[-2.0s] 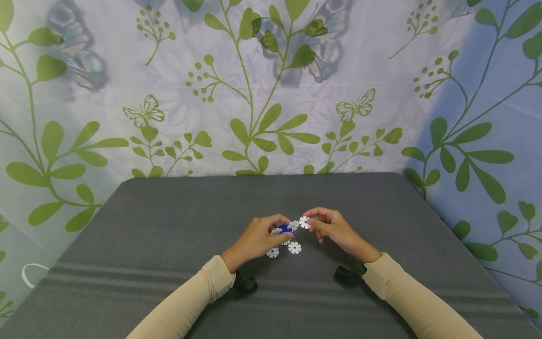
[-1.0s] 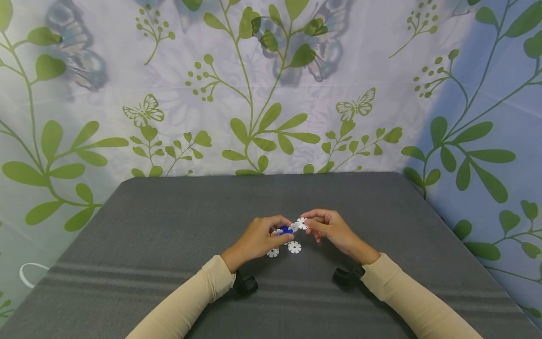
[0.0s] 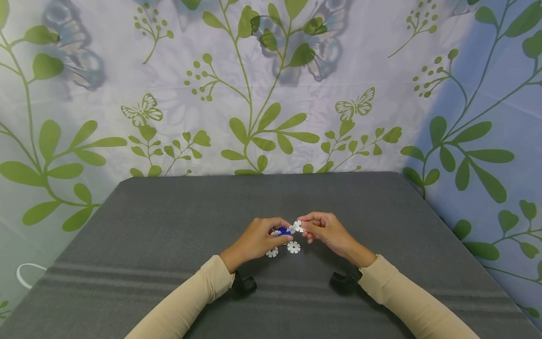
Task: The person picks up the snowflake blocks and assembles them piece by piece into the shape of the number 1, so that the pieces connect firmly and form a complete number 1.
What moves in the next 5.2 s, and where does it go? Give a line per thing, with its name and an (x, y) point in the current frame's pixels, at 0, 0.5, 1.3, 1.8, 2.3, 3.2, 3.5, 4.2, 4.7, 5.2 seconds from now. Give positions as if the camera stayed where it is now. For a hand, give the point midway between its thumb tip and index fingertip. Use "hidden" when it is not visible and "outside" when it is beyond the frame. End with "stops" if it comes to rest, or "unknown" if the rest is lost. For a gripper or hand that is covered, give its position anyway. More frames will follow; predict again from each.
white snowflake block: (294, 247) (294, 247) (294, 247) (294, 247) (294, 247) (294, 249) (296, 249) (299, 234) (302, 223) (302, 222)
right hand: (304, 225) (304, 223) (303, 224) (301, 225) (301, 225) (299, 250) (301, 250) (303, 238) (306, 226) (306, 225)

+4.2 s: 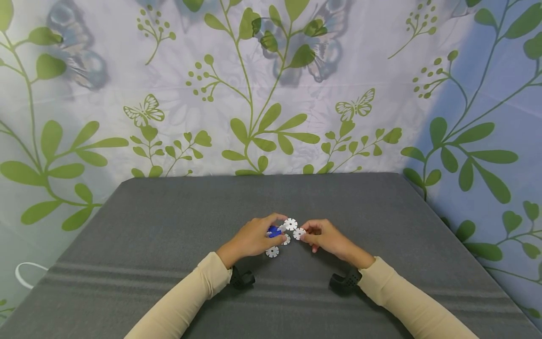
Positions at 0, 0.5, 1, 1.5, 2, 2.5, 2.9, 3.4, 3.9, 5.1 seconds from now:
multicolored snowflake block chain: (274, 232) (273, 231) (274, 233) (276, 235) (275, 233) (276, 233) (275, 235) (274, 236) (274, 237) (260, 233)
white snowflake block: (290, 224) (290, 225) (291, 226) (293, 228) (293, 227) (293, 228) (292, 229) (290, 229) (288, 231) (274, 227)
white snowflake block: (299, 234) (302, 223) (302, 221) (302, 223) (302, 222) (302, 224) (300, 224) (298, 223) (296, 225) (282, 220)
right hand: (303, 238) (306, 226) (306, 224) (305, 225) (307, 224) (307, 225) (306, 226) (305, 224) (304, 225) (295, 235)

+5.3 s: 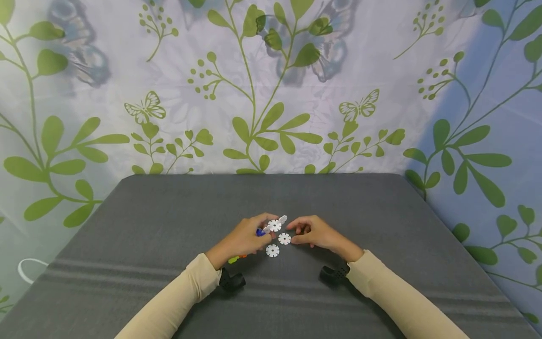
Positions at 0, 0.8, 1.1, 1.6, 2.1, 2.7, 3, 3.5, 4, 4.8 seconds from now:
white snowflake block: (283, 219) (280, 223) (281, 223) (283, 224) (284, 225) (284, 227) (284, 228) (282, 229) stops
white snowflake block: (285, 238) (288, 236) (293, 229) (295, 220) (293, 221) (291, 223) (291, 224) (290, 225) stops
right hand: (293, 236) (297, 238) (299, 230) (299, 221) (298, 222) (297, 223) stops

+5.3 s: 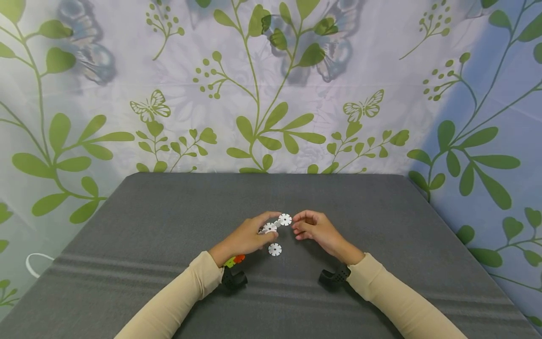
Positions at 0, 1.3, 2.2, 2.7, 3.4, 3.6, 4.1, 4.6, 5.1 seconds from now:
white snowflake block: (275, 250) (275, 249) (288, 235) (296, 218) stops
right hand: (296, 225) (279, 249) (293, 237) (300, 220) stops

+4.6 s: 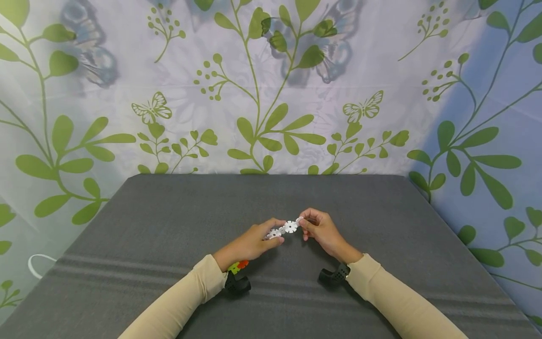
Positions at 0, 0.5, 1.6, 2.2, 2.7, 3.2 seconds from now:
multicolored snowflake block chain: (264, 240) (265, 240) (276, 250) (292, 258) (296, 255) (301, 253)
white snowflake block: (275, 234) (276, 233) (287, 232) (296, 240) (298, 238) (299, 235)
white snowflake block: (283, 230) (282, 229) (292, 224) (297, 231) stops
white snowflake block: (290, 227) (290, 225) (298, 217) stops
white snowflake block: (299, 221) (298, 220) (302, 211) (299, 214) stops
left hand: (289, 233) (290, 232) (293, 235) (298, 246) (298, 243) (298, 239)
right hand: (303, 223) (302, 222) (307, 211) (304, 212) (304, 212) (299, 210)

